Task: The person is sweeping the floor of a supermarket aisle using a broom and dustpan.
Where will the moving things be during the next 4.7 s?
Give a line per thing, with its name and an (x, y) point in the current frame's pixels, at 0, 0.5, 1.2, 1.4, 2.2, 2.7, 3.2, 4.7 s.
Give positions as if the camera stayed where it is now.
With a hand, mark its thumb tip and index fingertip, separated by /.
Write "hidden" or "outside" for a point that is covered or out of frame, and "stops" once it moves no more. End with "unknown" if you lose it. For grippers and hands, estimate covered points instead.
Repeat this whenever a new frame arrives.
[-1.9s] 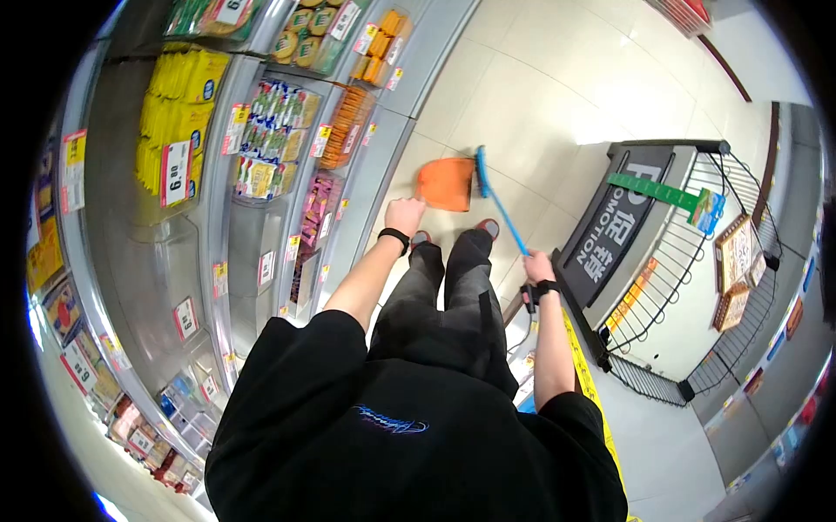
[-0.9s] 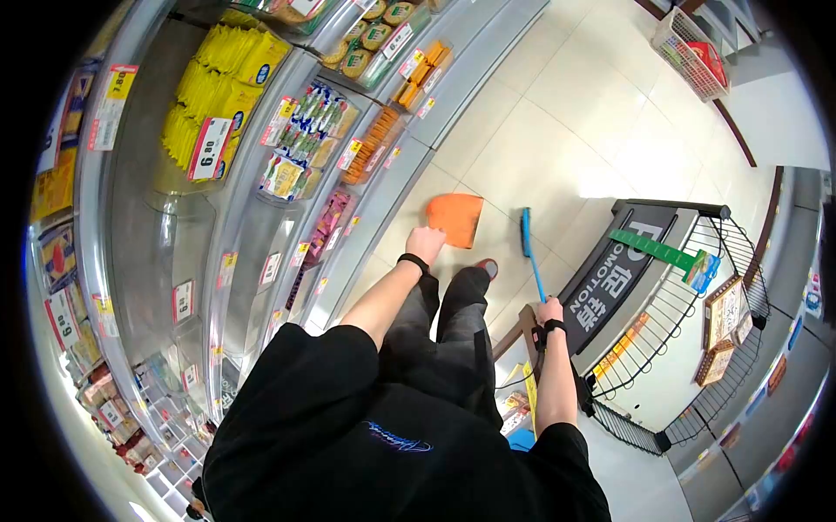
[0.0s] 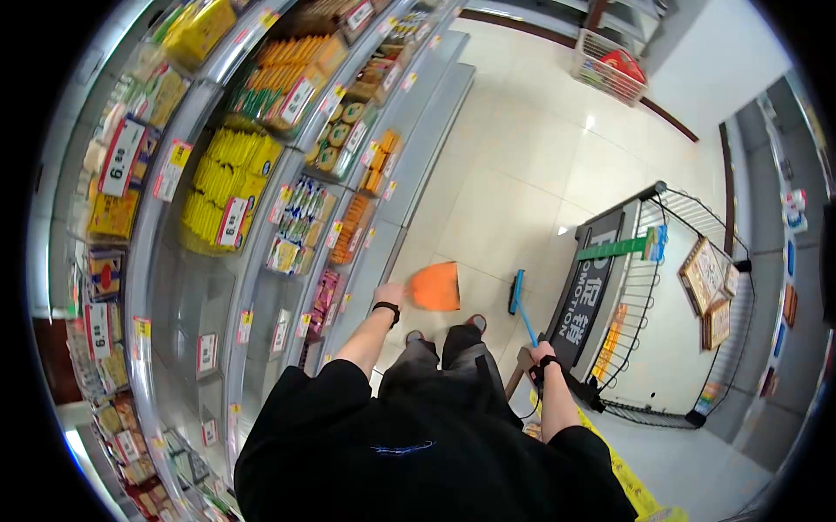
orange long-handled dustpan: (436, 287) (461, 247) (462, 167) (473, 155) (528, 84) (511, 53) (504, 46) (500, 36)
blue broom: (520, 305) (528, 326) (536, 282) (540, 274) (584, 160) (580, 100) (567, 68) (538, 44)
left hand: (400, 295)/(398, 295) (405, 259)/(396, 264) (416, 182)/(411, 187) (424, 166)/(422, 168) (487, 82)/(474, 88) (481, 62)/(476, 67) (481, 52)/(480, 54) (491, 40)/(491, 44)
right hand: (533, 349)/(536, 352) (535, 355)/(534, 359) (553, 318)/(552, 324) (555, 308)/(552, 314) (599, 182)/(598, 188) (601, 118)/(600, 124) (590, 81)/(590, 87) (565, 53)/(565, 56)

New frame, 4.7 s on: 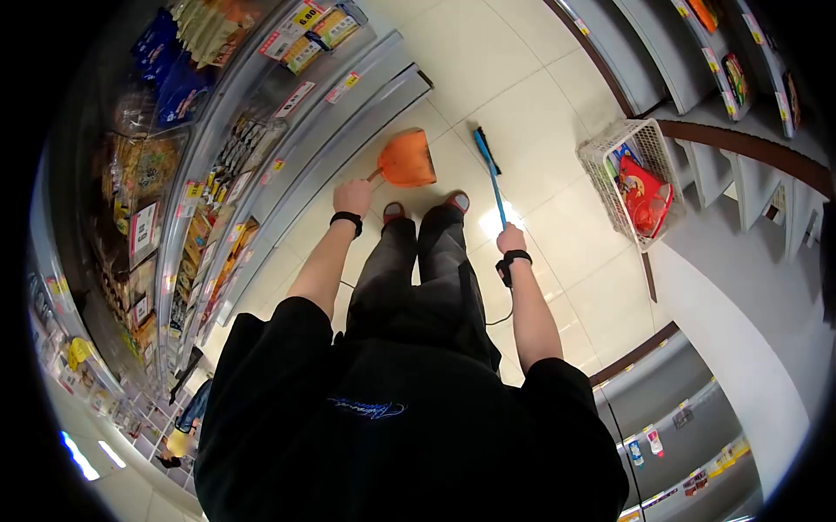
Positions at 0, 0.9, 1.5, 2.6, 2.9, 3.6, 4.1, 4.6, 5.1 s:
orange long-handled dustpan: (406, 159) (380, 181) (383, 203) (560, 336) (584, 362) (612, 369) (619, 373) (629, 369) (629, 371)
blue broom: (492, 172) (489, 235) (470, 325) (511, 377) (503, 378) (523, 393) (550, 392) (582, 391) (617, 364)
left hand: (365, 188)/(363, 192) (350, 198)/(347, 199) (347, 202)/(346, 200) (562, 310)/(557, 298) (593, 334)/(590, 323) (637, 347)/(638, 337) (639, 357)/(640, 351) (639, 358)/(639, 355) (639, 361)/(639, 358)
right hand: (505, 232)/(505, 229) (504, 299)/(505, 292) (468, 368)/(470, 366) (483, 394)/(481, 389) (478, 389)/(473, 386) (496, 401)/(496, 397) (532, 403)/(527, 399) (566, 399)/(564, 397) (593, 385)/(592, 378)

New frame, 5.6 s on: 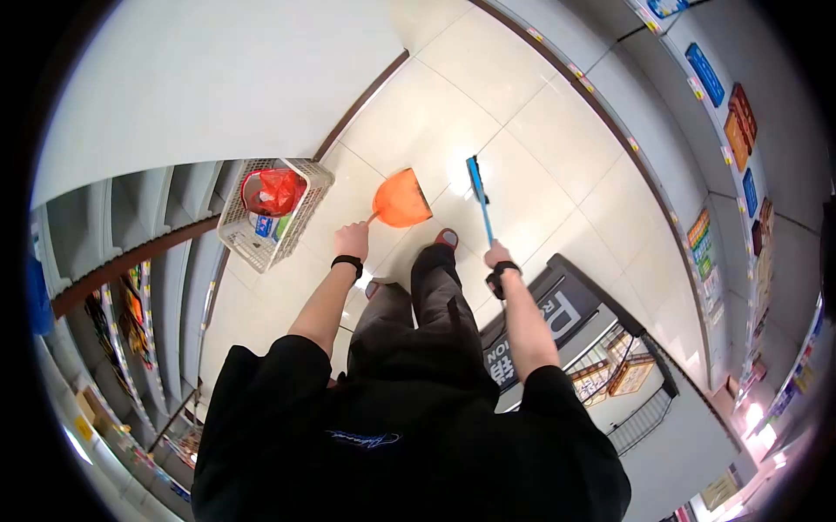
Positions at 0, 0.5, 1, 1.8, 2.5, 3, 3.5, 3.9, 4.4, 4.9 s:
orange long-handled dustpan: (400, 200) (389, 206) (388, 207) (416, 205) (417, 81) (402, 55) (425, 29) (433, 5) stops
blue broom: (483, 202) (432, 208) (425, 220) (525, 259) (512, 182) (522, 150) (533, 87) (528, 23) outside (446, 21)
left hand: (362, 232)/(361, 232) (360, 236)/(359, 236) (361, 235)/(361, 236) (353, 215)/(343, 218) (340, 107)/(335, 109) (338, 74)/(335, 76) (368, 47)/(360, 53) (395, 24)/(392, 27) stops
right hand: (492, 251)/(493, 245) (478, 260)/(478, 248) (457, 262)/(453, 253) (532, 287)/(530, 292) (530, 233)/(529, 234) (540, 198)/(536, 201) (556, 121)/(554, 127) (555, 49)/(555, 54) (520, 22)/(519, 25) (501, 38)/(494, 40)

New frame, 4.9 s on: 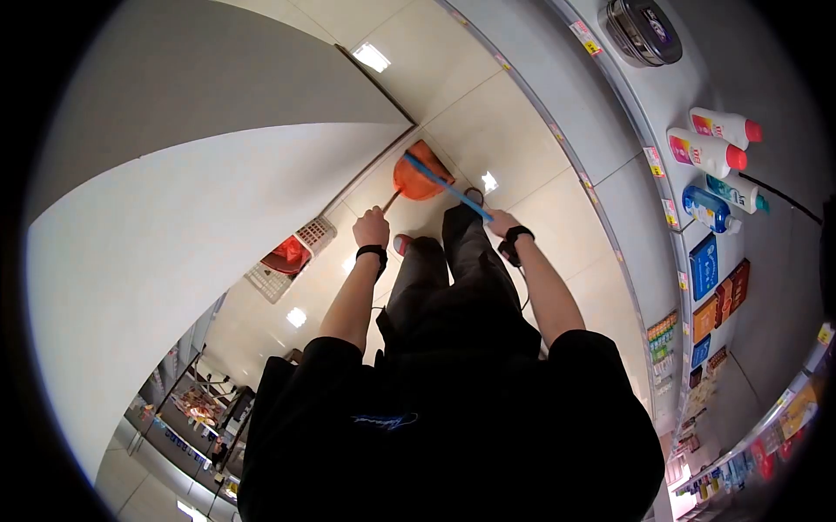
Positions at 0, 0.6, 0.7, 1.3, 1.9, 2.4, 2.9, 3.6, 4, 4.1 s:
orange long-handled dustpan: (421, 172) (418, 174) (418, 175) (405, 186) (366, 250) (346, 325) (324, 368) (305, 388) (307, 397) (307, 399)
blue broom: (440, 181) (527, 157) (510, 162) (435, 194) (511, 224) (404, 262) (340, 284) (304, 325) (291, 346) (290, 344)
left hand: (381, 215)/(377, 218) (379, 217)/(376, 218) (379, 216)/(377, 218) (376, 221)/(373, 221) (363, 297)/(361, 290) (352, 356)/(353, 354) (341, 390)/(342, 389) (334, 410)/(337, 410) (331, 414)/(334, 414) (329, 414)/(332, 414)
right hand: (489, 222)/(485, 214) (541, 203)/(542, 193) (521, 212)/(522, 202) (505, 236)/(498, 224) (539, 248)/(543, 245) (445, 269)/(447, 267) (370, 279)/(367, 270) (302, 305)/(306, 300) (284, 328)/(287, 323) (282, 326)/(286, 322)

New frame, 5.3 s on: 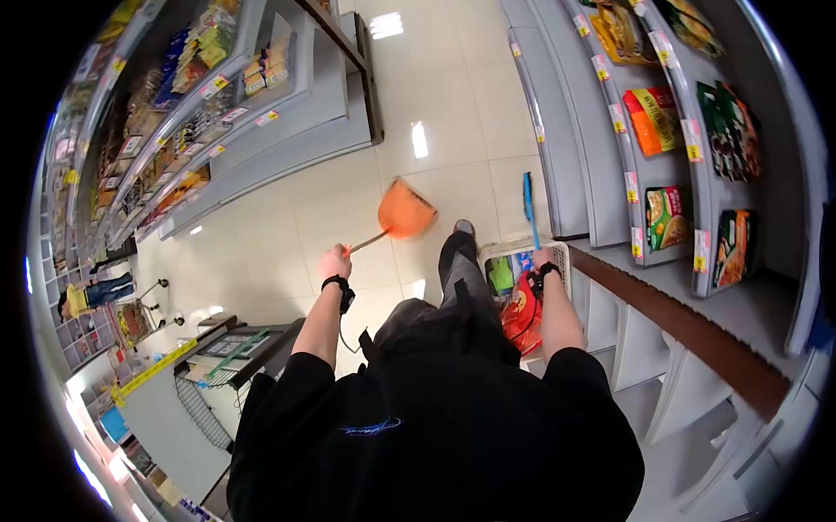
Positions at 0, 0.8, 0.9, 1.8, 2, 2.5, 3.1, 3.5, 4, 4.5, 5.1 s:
orange long-handled dustpan: (405, 210) (390, 179) (387, 178) (385, 176) (385, 178) (384, 178) (389, 187) (404, 164) (418, 94) (410, 70) (396, 33)
blue broom: (532, 217) (483, 159) (454, 161) (429, 160) (411, 188) (427, 154) (418, 196) (520, 192) (540, 181) (519, 122) (507, 54)
left hand: (348, 248)/(343, 252) (351, 214)/(348, 217) (351, 215)/(348, 217) (348, 210)/(347, 210) (351, 209)/(347, 211) (352, 216)/(352, 216) (351, 225)/(346, 232) (358, 191)/(354, 192) (361, 133)/(357, 139) (361, 93)/(358, 96) (360, 58)/(358, 61)
right hand: (536, 254)/(534, 256) (493, 211)/(499, 200) (474, 217)/(478, 203) (453, 190)/(454, 187) (449, 208)/(447, 208) (458, 189)/(458, 187) (481, 219)/(478, 217) (541, 220)/(544, 223) (566, 199)/(567, 206) (550, 153)/(553, 160) (537, 56)/(544, 60)

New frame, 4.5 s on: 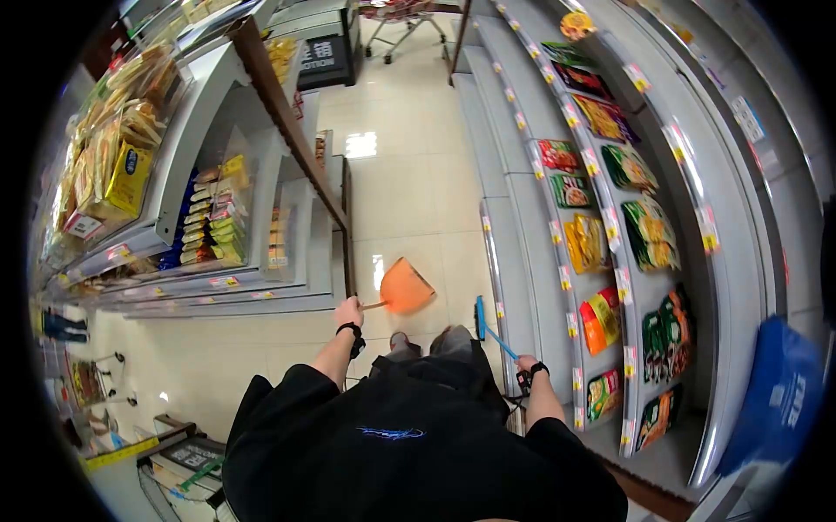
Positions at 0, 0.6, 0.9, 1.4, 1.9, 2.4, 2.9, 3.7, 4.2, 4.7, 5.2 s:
orange long-handled dustpan: (405, 287) (397, 248) (389, 252) (391, 249) (388, 247) (387, 251) (380, 266) (374, 286) (378, 230) (397, 148) (398, 100)
blue broom: (490, 331) (486, 263) (480, 239) (477, 216) (431, 229) (413, 234) (408, 268) (462, 260) (458, 236) (470, 191) (457, 151)
left hand: (360, 304)/(357, 306) (364, 271)/(361, 272) (370, 278)/(367, 278) (377, 280)/(375, 281) (378, 275)/(376, 276) (380, 278)/(375, 279) (379, 287)/(373, 283) (356, 314)/(355, 316) (355, 261)/(351, 265) (367, 179)/(365, 182) (364, 123)/(360, 130)
right hand: (513, 360)/(514, 364) (512, 267)/(518, 272) (507, 250)/(510, 255) (505, 229)/(503, 230) (465, 248)/(463, 248) (457, 240)/(453, 239) (461, 271)/(462, 271) (507, 282)/(513, 287) (497, 262)/(498, 268) (499, 211)/(501, 215) (488, 175)/(489, 174)

